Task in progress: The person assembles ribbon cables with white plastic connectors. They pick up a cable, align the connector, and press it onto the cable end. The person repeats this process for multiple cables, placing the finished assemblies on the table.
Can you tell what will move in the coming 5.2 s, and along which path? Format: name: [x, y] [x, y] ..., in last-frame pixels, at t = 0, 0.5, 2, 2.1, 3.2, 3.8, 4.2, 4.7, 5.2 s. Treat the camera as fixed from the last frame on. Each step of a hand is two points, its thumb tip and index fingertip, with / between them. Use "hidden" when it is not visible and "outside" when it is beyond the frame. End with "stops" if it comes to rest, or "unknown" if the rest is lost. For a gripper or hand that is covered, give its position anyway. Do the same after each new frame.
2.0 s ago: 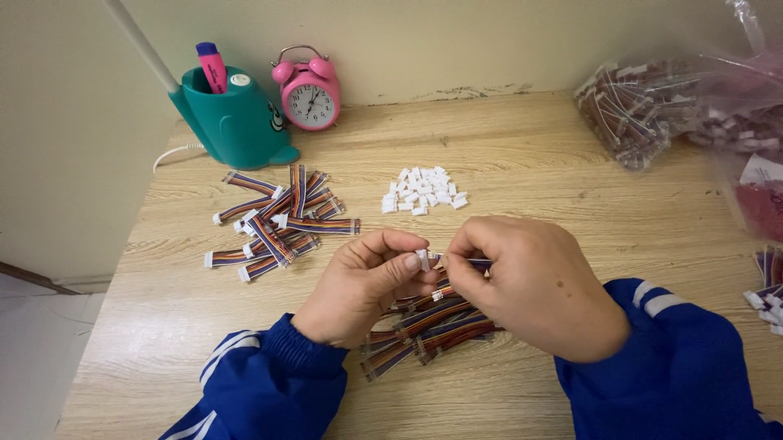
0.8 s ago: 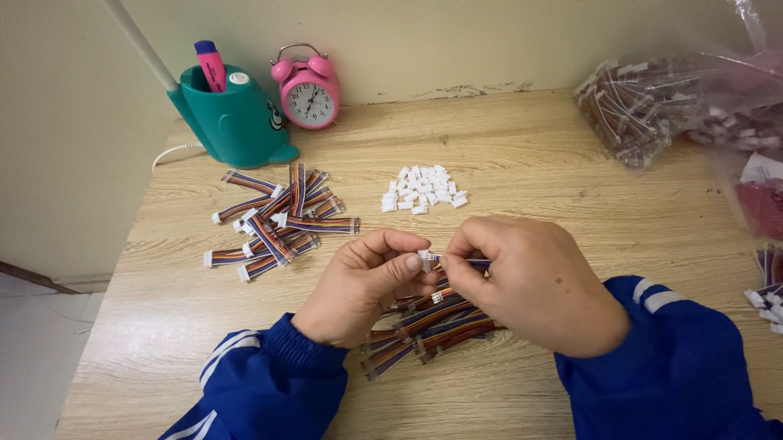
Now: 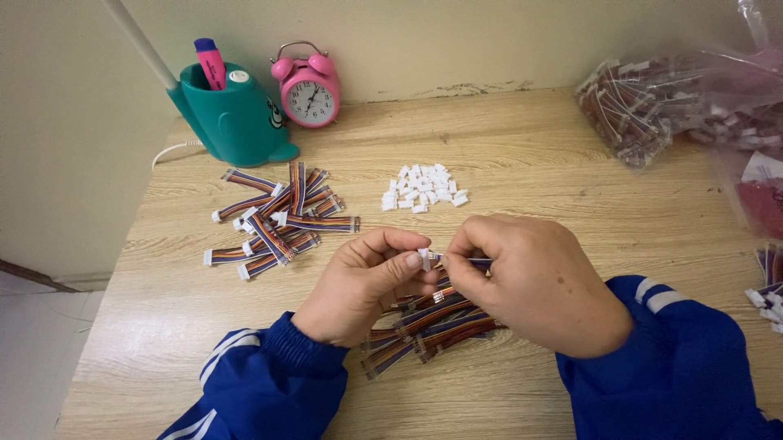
left hand: [418, 260]/[423, 247] [422, 263]/[425, 251] [421, 264]/[425, 248] [421, 267]/[424, 250] [423, 268]/[427, 257] [424, 268]/[428, 258] [427, 267]/[433, 258] [427, 271]/[430, 262] [426, 274]/[423, 267]
right hand: [454, 256]/[463, 269] [456, 257]/[464, 271] [450, 254]/[457, 267] [448, 254]/[455, 267] [438, 264]/[438, 275] [435, 264]/[439, 279] [438, 262]/[442, 274] [436, 265]/[444, 277] [436, 268]/[436, 279]

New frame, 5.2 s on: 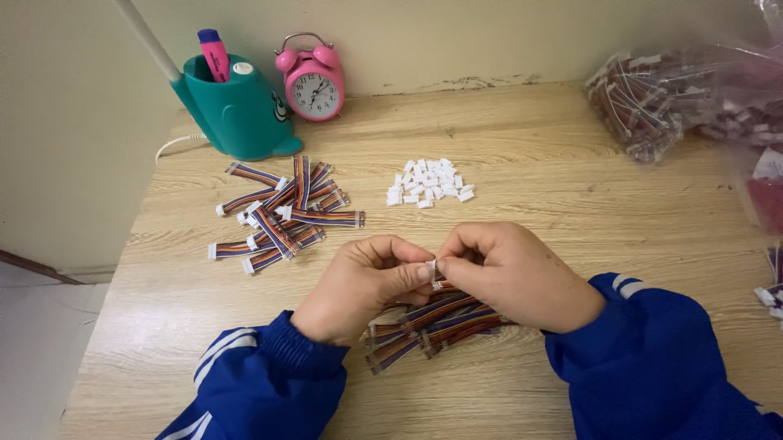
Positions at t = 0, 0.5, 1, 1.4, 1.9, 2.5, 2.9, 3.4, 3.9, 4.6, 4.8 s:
right hand: [444, 265]/[444, 276] [445, 263]/[445, 276] [441, 263]/[442, 273] [450, 263]/[445, 278] [445, 267]/[445, 276] [448, 261]/[446, 274] [441, 271]/[425, 243] [442, 269]/[424, 231] [445, 262]/[452, 269] stops

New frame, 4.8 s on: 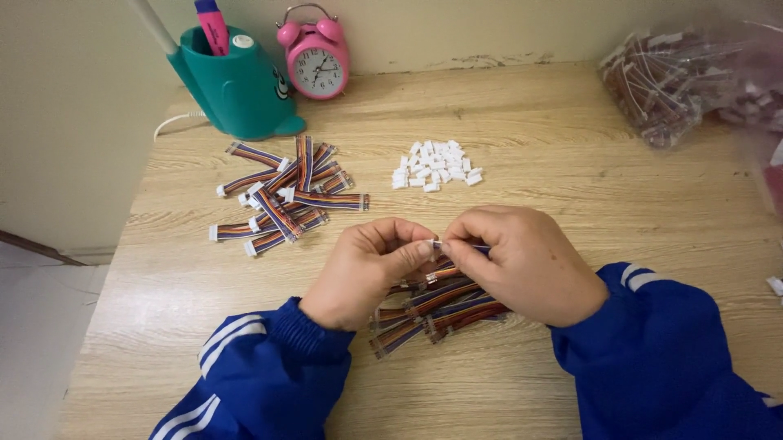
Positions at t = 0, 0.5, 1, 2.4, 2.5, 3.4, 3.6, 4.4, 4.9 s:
white plastic connector: [433, 247] [398, 220] hidden hidden hidden hidden hidden hidden hidden
multicolored ribbon cable: [471, 248] [439, 226] [464, 231] [459, 210] [459, 209] [465, 211] [468, 213] [475, 221] [479, 215]
left hand: [431, 249]/[433, 245] [394, 215]/[397, 201] [435, 236]/[429, 231] [438, 236]/[443, 234] [439, 236]/[446, 232] [443, 239]/[449, 233] [444, 239]/[449, 234] [448, 243]/[450, 240] [443, 239]/[445, 243]
right hand: [450, 246]/[455, 258] [464, 228]/[460, 247] [466, 235]/[469, 246] [471, 226]/[469, 234] [472, 225]/[470, 235] [469, 229]/[466, 235] [471, 235]/[462, 233] [474, 238]/[468, 246] [487, 220]/[491, 236]

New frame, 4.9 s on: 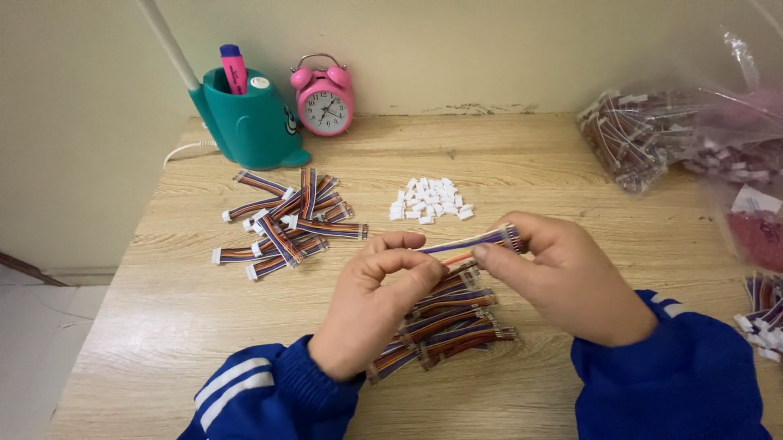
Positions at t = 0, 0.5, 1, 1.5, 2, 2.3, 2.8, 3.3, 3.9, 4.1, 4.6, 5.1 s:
multicolored ribbon cable: [471, 247] [475, 242] [473, 250] [481, 254] [479, 251] [477, 255] [465, 255] [477, 251] [481, 260] [480, 262] [478, 255] [457, 264]
left hand: [438, 269]/[440, 272] [431, 267]/[432, 272] [431, 276]/[428, 286] [437, 282]/[433, 294] [433, 276]/[435, 282] [440, 278]/[440, 281] [432, 278]/[429, 287] [437, 275]/[438, 279] [442, 278]/[438, 285] [439, 276]/[437, 284] [425, 271]/[419, 285] [430, 273]/[428, 279]
right hand: [478, 252]/[482, 267] [493, 244]/[503, 264] [493, 250]/[498, 269] [463, 268]/[474, 279] [460, 262]/[477, 281] [450, 270]/[464, 283] [476, 252]/[474, 274] [490, 251]/[487, 272] [470, 274]/[482, 284] [465, 277]/[479, 285] [481, 265]/[490, 275] [462, 285]/[452, 266]

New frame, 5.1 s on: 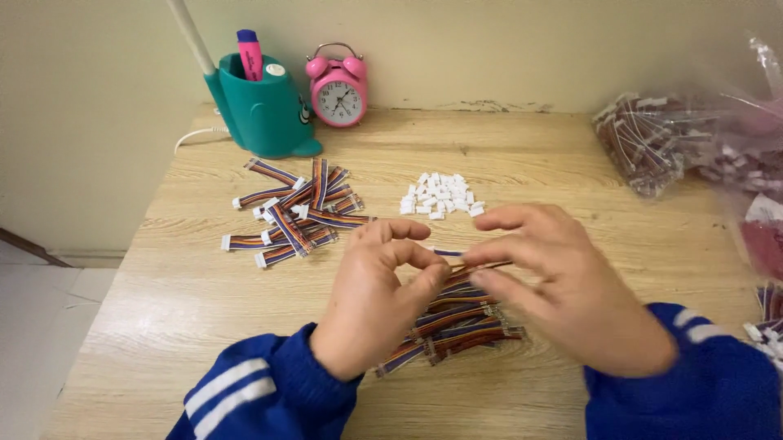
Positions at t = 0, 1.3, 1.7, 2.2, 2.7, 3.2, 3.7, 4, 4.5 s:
white plastic connector: [431, 252] hidden hidden hidden [458, 275] [453, 278] [450, 283] stops
multicolored ribbon cable: [471, 259] [489, 274] [490, 276] [493, 277] [498, 281] [492, 283] stops
left hand: [442, 267]/[441, 273] [453, 282]/[450, 278] [448, 271]/[447, 280] [452, 273]/[449, 278] [451, 274]/[460, 261] [447, 276]/[454, 269] [443, 282]/[451, 274] stops
right hand: [477, 280]/[467, 261] [475, 274]/[484, 282] [468, 277]/[469, 277] [472, 276]/[478, 286] [481, 273]/[490, 283] [481, 294]/[490, 306] stops

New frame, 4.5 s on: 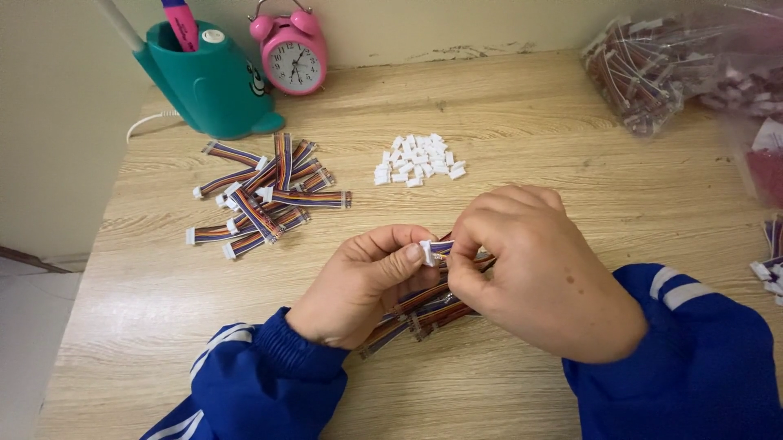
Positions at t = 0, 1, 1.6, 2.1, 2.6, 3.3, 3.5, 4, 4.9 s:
white plastic connector: [427, 253] [421, 247] [416, 238] [419, 237] [410, 233] [418, 245] [421, 247] [419, 243] [409, 231]
multicolored ribbon cable: [464, 253] [456, 247] [449, 239] [449, 238] [448, 231] [453, 245] [456, 247] [454, 249] [446, 238]
left hand: [419, 252]/[428, 242] [416, 248]/[425, 240] [415, 239]/[423, 232] [418, 238]/[423, 233] [406, 232]/[417, 226] [415, 246]/[423, 242] [421, 249]/[427, 246] [414, 240]/[427, 235] [406, 231]/[415, 224]
right hand: [461, 260]/[467, 267] [447, 250]/[457, 263] [433, 238]/[445, 252] [432, 234]/[438, 246] [428, 236]/[438, 225] [431, 251]/[441, 259] [435, 253]/[443, 259] [432, 253]/[436, 263] [434, 246]/[434, 256]

